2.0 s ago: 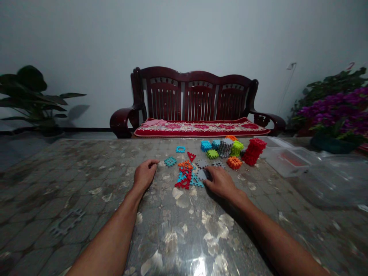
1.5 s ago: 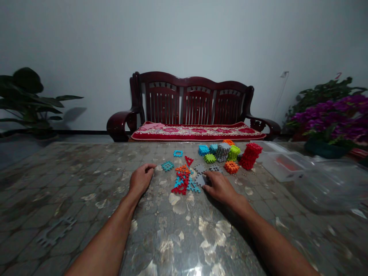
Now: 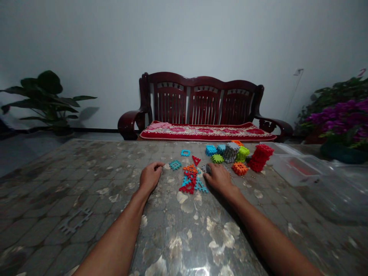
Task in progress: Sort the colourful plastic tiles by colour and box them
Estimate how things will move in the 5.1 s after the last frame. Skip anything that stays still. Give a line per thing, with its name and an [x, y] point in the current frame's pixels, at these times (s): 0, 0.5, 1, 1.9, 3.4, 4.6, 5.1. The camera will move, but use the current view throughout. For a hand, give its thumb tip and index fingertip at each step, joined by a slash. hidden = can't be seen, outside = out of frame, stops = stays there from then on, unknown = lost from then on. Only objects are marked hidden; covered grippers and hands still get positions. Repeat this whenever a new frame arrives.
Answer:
grey square tile: [204, 169] [221, 162] [222, 165] [223, 170] stops
red triangle tiles: [188, 186] [188, 186] [188, 186] [189, 185] [183, 192] [182, 193] [180, 194]
right hand: [205, 174]/[207, 169] [219, 166]/[222, 157] [213, 170]/[212, 166] [199, 177]/[195, 175] [191, 196]/[184, 188] [193, 191]/[189, 188] [185, 194]/[186, 192]

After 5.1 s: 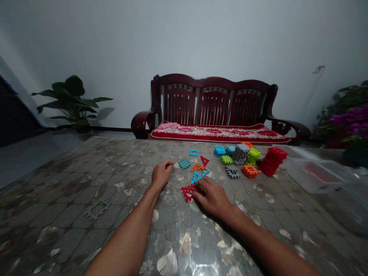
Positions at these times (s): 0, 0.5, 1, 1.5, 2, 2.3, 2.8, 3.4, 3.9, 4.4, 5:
red triangle tiles: [189, 192] [190, 194] [189, 193] [208, 185] [272, 180] [271, 180] [272, 179] [274, 178] [280, 182] stops
red triangle tile: [205, 161] [205, 161] [205, 161] [205, 161] [205, 161] [205, 161] [205, 161] [205, 161] [205, 161] [203, 159] [218, 168]
right hand: [195, 192]/[195, 191] [197, 196]/[197, 195] [194, 192]/[195, 190] [213, 187]/[215, 185] [279, 184]/[280, 185] [279, 182]/[280, 184] [279, 182]/[274, 180] [277, 180]/[281, 175] [223, 168]/[218, 164] [204, 160]/[205, 160] [220, 172]/[217, 169]

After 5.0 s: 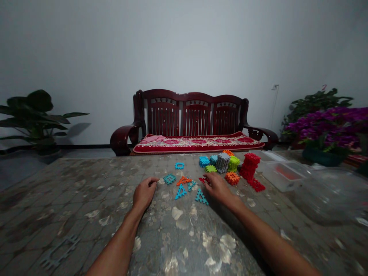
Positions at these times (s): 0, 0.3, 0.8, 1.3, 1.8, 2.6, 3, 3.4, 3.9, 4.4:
red triangle tile: [203, 179] [211, 189] [213, 192] [213, 195] [212, 195] [212, 193] [217, 184] [253, 182] [257, 184] [247, 176]
right hand: [205, 183]/[203, 180] [216, 190]/[211, 188] [221, 193]/[212, 188] [225, 195]/[215, 190] [223, 199]/[216, 193] [223, 197]/[217, 195] [227, 191]/[221, 188] [258, 184]/[256, 180] [265, 187]/[262, 180] [251, 180]/[246, 176]

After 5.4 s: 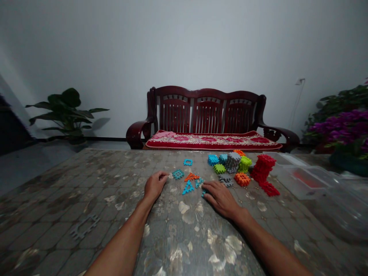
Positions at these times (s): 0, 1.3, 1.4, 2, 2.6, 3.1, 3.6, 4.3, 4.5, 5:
blue triangle tile: [188, 188] [189, 189] [191, 191] [194, 192] [217, 160] [220, 159] [222, 158] stops
teal triangle tile: [205, 193] hidden hidden hidden [210, 194] [210, 194] [210, 194] [203, 185] [203, 185] [204, 181]
right hand: [205, 195]/[201, 187] [191, 199]/[191, 197] [193, 198]/[193, 196] [204, 195]/[199, 193] [217, 163]/[216, 163] [217, 158]/[216, 159] [213, 185]/[207, 181] [213, 190]/[211, 189] [214, 189]/[211, 189] [214, 186]/[213, 188]

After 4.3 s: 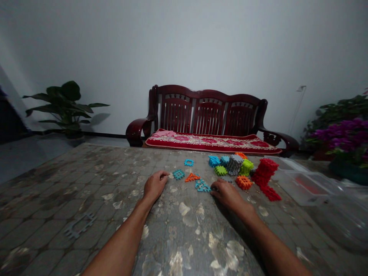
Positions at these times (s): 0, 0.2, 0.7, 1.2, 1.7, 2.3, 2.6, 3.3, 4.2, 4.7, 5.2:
teal triangle tile: [205, 187] [205, 187] [206, 183] [232, 145] [231, 152] [225, 160] [225, 160] [225, 160] [225, 160] [225, 160] hidden
teal triangle tile: [200, 183] [200, 183] [200, 183] [200, 183] [200, 183] [200, 183] [200, 183] [203, 179] [204, 184] [233, 144] [230, 150]
right hand: [214, 192]/[212, 191] [215, 191]/[212, 191] [216, 189]/[214, 190] [237, 152]/[236, 152] [239, 154]/[237, 154] [231, 150]/[230, 150] [206, 175]/[204, 172] [206, 181]/[200, 175] [214, 188]/[212, 188] [239, 148]/[237, 147] [238, 153]/[234, 153]

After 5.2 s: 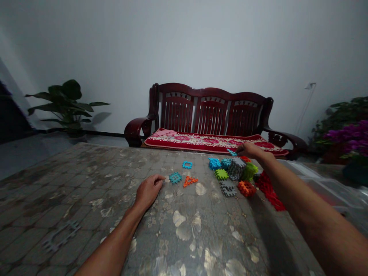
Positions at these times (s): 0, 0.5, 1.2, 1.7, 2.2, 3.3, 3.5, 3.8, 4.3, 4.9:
teal triangle tile: [232, 153] [227, 161] stops
blue square frame tile: [187, 165] [187, 165] [186, 166] [190, 176] [192, 175] [213, 160] stops
orange triangle tile: [189, 181] [189, 181] [189, 181] [189, 181] [189, 181] [189, 181] [189, 181] [176, 193] stops
left hand: [160, 181]/[164, 180] [160, 182]/[164, 180] [160, 182]/[165, 180] [160, 182]/[165, 179] [161, 181]/[165, 179] [160, 181]/[165, 179] [161, 182]/[165, 179] [168, 188]/[173, 178] [172, 189]/[172, 188] [164, 178]/[166, 182]
right hand: [240, 156]/[237, 155] [239, 150]/[235, 149] [189, 174]/[185, 169] [191, 177]/[193, 172] [195, 179]/[196, 175] [215, 162]/[217, 157] [200, 174]/[199, 168] [182, 191]/[180, 187] [183, 190]/[181, 190] [186, 188]/[183, 185]

